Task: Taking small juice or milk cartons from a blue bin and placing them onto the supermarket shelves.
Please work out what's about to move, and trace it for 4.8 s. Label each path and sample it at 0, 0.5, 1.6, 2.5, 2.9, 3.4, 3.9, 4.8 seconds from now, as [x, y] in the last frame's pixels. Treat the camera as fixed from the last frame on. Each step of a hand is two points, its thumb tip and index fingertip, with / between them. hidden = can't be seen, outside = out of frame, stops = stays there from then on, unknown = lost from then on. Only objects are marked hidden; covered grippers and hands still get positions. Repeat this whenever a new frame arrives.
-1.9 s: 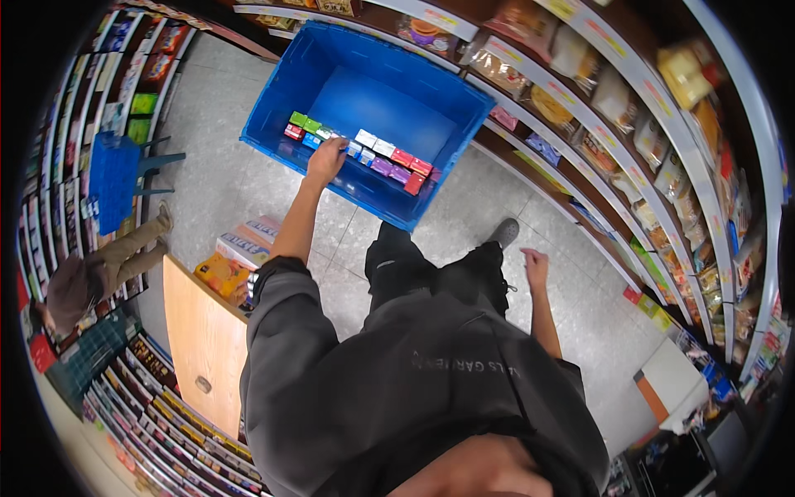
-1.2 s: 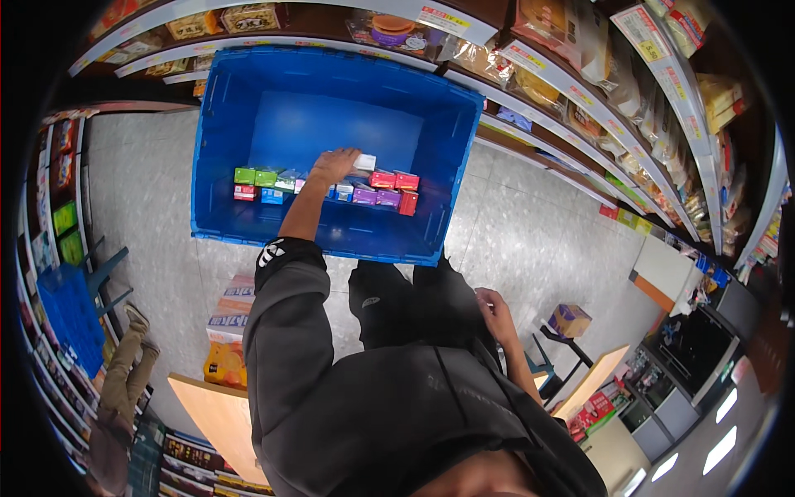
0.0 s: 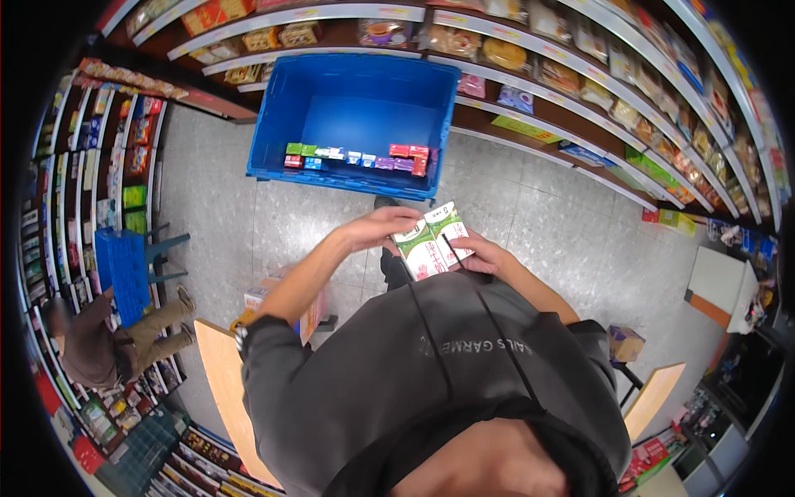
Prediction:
pair of white and green milk cartons: [432, 241] [519, 251] [603, 296] [620, 259] [642, 244] [749, 209] hidden hidden
left hand: [416, 220]/[422, 221] [475, 218]/[498, 201] [588, 301]/[606, 294] [623, 278]/[633, 236] [644, 247]/[653, 213] [743, 195]/[768, 200] unknown
right hand: [451, 237]/[437, 223] [540, 266]/[534, 225] [604, 279]/[635, 269] [617, 279]/[626, 254] [644, 259]/[641, 251] [744, 213]/[755, 209] unknown

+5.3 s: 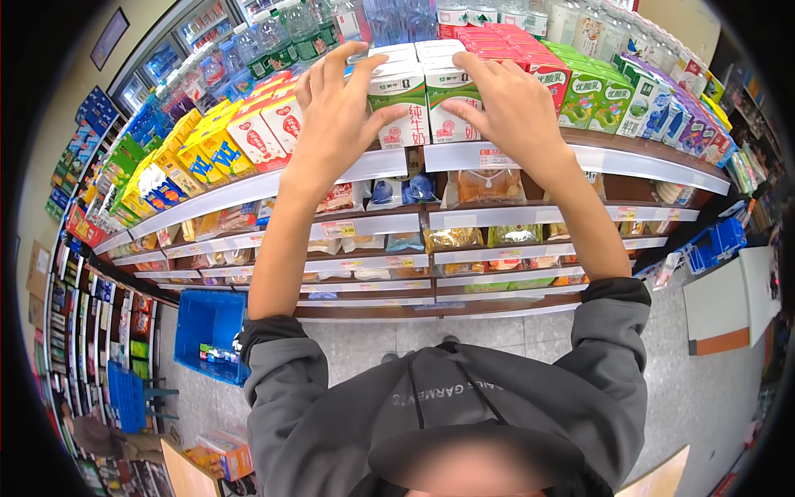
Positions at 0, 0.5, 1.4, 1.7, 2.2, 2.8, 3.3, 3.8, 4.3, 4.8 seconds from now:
pair of red yogurt drink cartons: [244, 352] [244, 352] [244, 352] [244, 352] [244, 352] [244, 352] [244, 352] [244, 352] [262, 353] [269, 356]
left hand: [396, 107]/[382, 57] [343, 94]/[354, 63] [367, 103]/[354, 69] [364, 100]/[358, 64] [370, 354]/[368, 342] [336, 458]/[340, 457] [276, 434]/[277, 429] [224, 394]/[226, 390] [261, 359]/[265, 348] [268, 357]/[274, 349]
right hand: [453, 99]/[462, 59] [463, 115]/[472, 56] [477, 136]/[493, 85] [490, 140]/[502, 101] [432, 335]/[430, 330] [426, 365]/[429, 361] [327, 355]/[325, 351] [316, 380]/[313, 369] [312, 463]/[314, 450] [265, 479]/[271, 469]

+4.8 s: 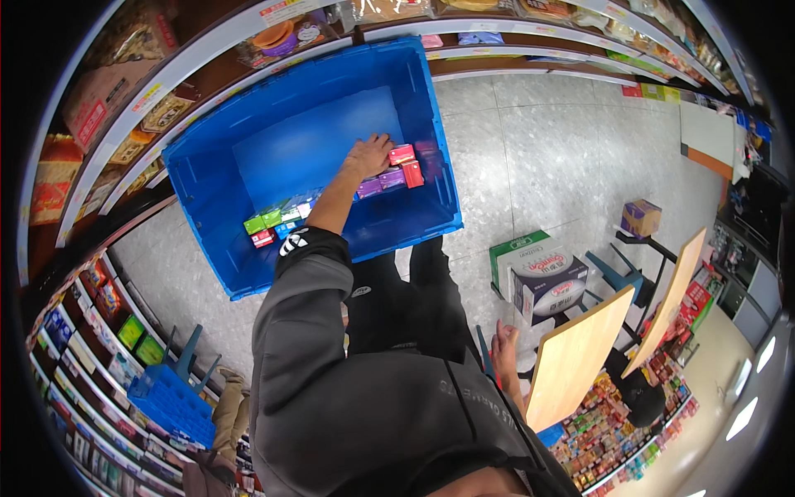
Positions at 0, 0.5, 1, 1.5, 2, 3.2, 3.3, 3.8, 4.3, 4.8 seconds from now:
pair of red yogurt drink cartons: [391, 157] [395, 146] [366, 166] [364, 281] [358, 236] [433, 446] [440, 452] [545, 344] [636, 297] [670, 262]
left hand: [388, 159]/[391, 141] [391, 155]/[398, 134] [356, 148]/[362, 121] [348, 256]/[354, 234] [294, 199]/[335, 186] [374, 399]/[366, 446] [379, 407]/[375, 454] [519, 337]/[515, 289] [626, 305]/[636, 250] [666, 272]/[671, 213]
right hand: [495, 337]/[498, 318] [484, 341]/[490, 323] [483, 249]/[490, 219] [378, 251]/[364, 230] [377, 212]/[363, 205] [479, 396]/[508, 402] [486, 402]/[518, 412] [553, 337]/[612, 283] [654, 280]/[664, 248] [682, 257]/[682, 233]

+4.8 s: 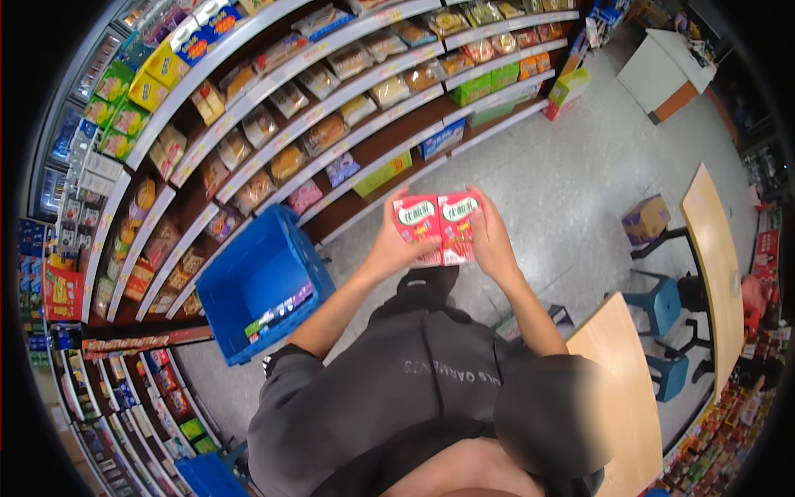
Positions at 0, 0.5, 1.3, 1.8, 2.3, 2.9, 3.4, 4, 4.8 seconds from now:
pair of red yogurt drink cartons: [439, 227] [487, 98] outside outside outside stops
left hand: [438, 239]/[407, 190] [479, 112]/[457, 79] outside outside outside outside outside [505, 72]/[508, 63] [479, 207]/[474, 199]
right hand: [474, 208]/[472, 188] [515, 86]/[514, 74] outside outside outside outside outside outside [509, 12]/[512, 7]

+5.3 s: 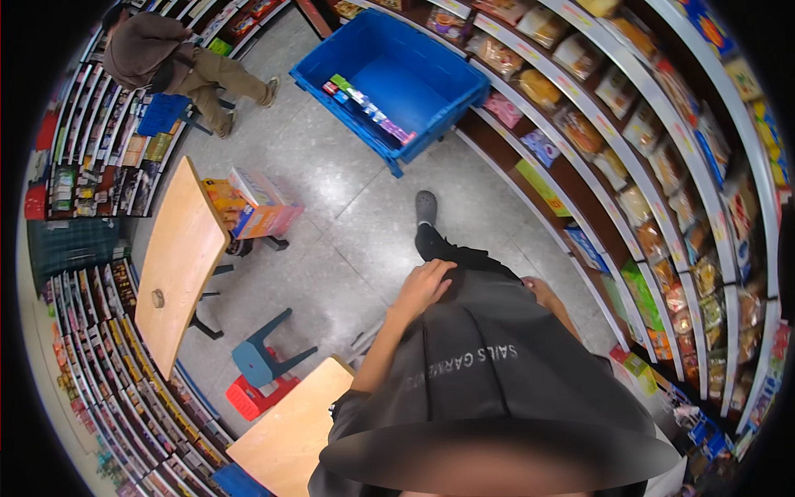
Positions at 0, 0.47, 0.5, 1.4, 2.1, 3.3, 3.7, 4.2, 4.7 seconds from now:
pair of green yogurt drink cartons: [340, 82] [340, 82] [340, 82] [353, 87] [364, 96] [310, 126] [337, 180] [333, 230] [358, 285]
left hand: [452, 278]/[455, 262] [364, 191]/[365, 175] [364, 189]/[364, 172] [350, 88]/[360, 82] [359, 97]/[378, 93] [322, 109]/[344, 118] [330, 146]/[364, 149] [324, 230]/[386, 173] [358, 267]/[392, 252]
right hand: [526, 283]/[522, 279] [452, 164]/[451, 159] [442, 162]/[441, 156] [417, 192]/[438, 178] [419, 202]/[425, 210] [332, 131]/[337, 123] [360, 199]/[363, 180] [329, 249]/[373, 245] [350, 287]/[385, 297]

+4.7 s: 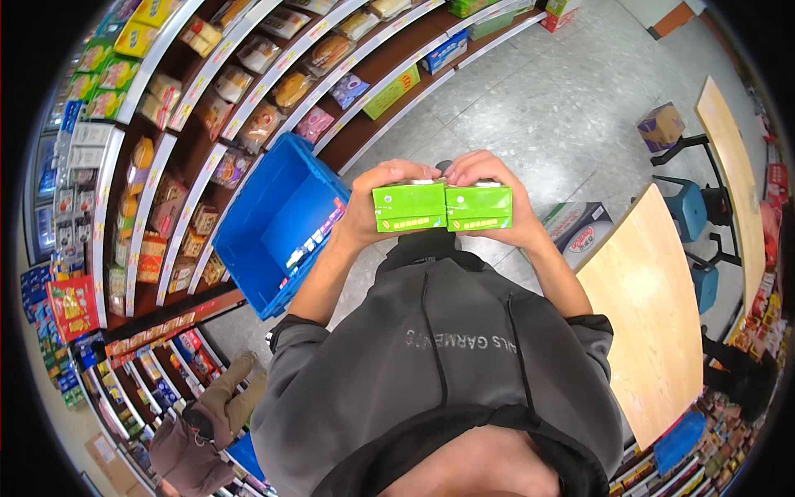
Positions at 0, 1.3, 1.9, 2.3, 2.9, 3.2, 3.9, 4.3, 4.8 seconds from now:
pair of green yogurt drink cartons: [443, 206] [495, 20] outside outside hidden hidden hidden hidden hidden
left hand: [436, 222]/[400, 160] [497, 18]/outside outside outside unknown
right hand: [453, 226]/[458, 182] [510, 14]/[509, 15] [581, 2]/outside outside unknown

